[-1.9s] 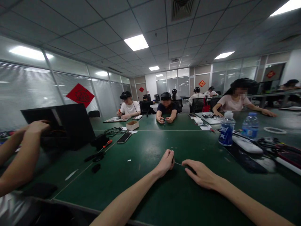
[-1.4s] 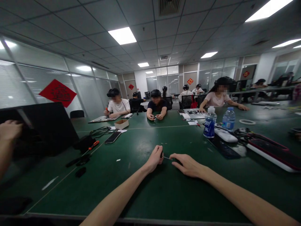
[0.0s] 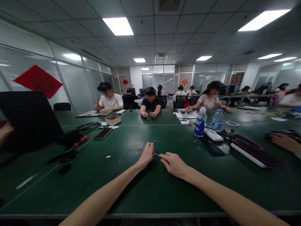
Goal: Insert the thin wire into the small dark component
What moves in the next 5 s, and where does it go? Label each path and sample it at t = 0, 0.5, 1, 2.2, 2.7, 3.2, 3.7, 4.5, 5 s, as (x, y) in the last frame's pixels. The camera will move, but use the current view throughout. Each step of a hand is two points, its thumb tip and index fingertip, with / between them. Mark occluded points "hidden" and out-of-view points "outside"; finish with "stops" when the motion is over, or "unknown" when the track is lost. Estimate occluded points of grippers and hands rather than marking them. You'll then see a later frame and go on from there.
thin metal pick with black handle: (161, 158) (166, 146) (163, 156) (161, 158) (161, 159) (170, 148) (163, 156) stops
right hand: (163, 160)/(159, 157) (164, 150)/(163, 152) (164, 157)/(161, 158) (163, 157)/(161, 164) (161, 159)/(160, 165) (169, 145)/(167, 148) (164, 158)/(162, 162) (165, 161)/(160, 160) (164, 160)/(161, 163)

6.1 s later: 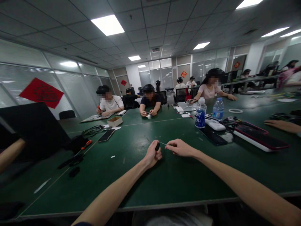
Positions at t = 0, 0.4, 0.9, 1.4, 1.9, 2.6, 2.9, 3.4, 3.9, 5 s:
small dark component: (158, 146) (159, 146) (162, 146) (163, 146) (161, 147) (154, 143) (154, 143) (153, 144) hidden (169, 133)
thin metal pick with black handle: (167, 145) (168, 142) (166, 142) (167, 142) (165, 144) (162, 150) (162, 151) (161, 151) (162, 153) (173, 139)
left hand: (157, 141)/(159, 144) (159, 141)/(161, 143) (160, 143)/(164, 142) (157, 139)/(165, 143) (160, 141)/(163, 147) (153, 137)/(154, 144) (153, 137)/(153, 146) (152, 139)/(154, 146) (152, 139)/(155, 149) (156, 141)/(156, 147)
right hand: (168, 147)/(167, 149) (166, 145)/(166, 146) (163, 151)/(164, 145) (166, 149)/(164, 145) (165, 149)/(162, 145) (163, 151)/(161, 154) (163, 152)/(161, 155) (163, 152)/(160, 155) (163, 151)/(160, 156) (172, 139)/(171, 141)

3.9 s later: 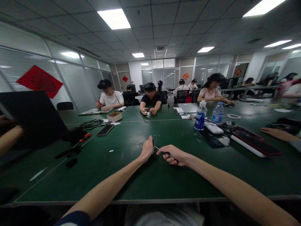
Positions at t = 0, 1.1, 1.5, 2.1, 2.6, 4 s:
small dark component: hidden (169, 132) (169, 132) (169, 132) hidden (40, 174)
thin metal pick with black handle: (161, 151) (172, 139) (171, 139) (176, 134) (177, 133) (159, 154)
left hand: (152, 137)/(154, 147) (157, 139)/(156, 145) (158, 142)/(159, 143) (166, 137)/(165, 138) (173, 130)/(169, 128) (42, 177)/(39, 179)
right hand: (163, 149)/(160, 153) (172, 138)/(171, 140) (171, 139)/(170, 142) (175, 135)/(174, 137) (176, 134)/(175, 136) (160, 158)/(158, 157)

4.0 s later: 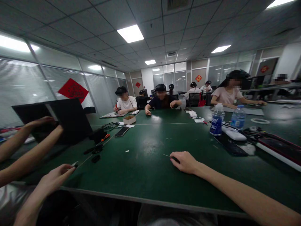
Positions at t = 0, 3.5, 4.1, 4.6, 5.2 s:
small dark component: (75, 164) hidden hidden hidden (68, 168)

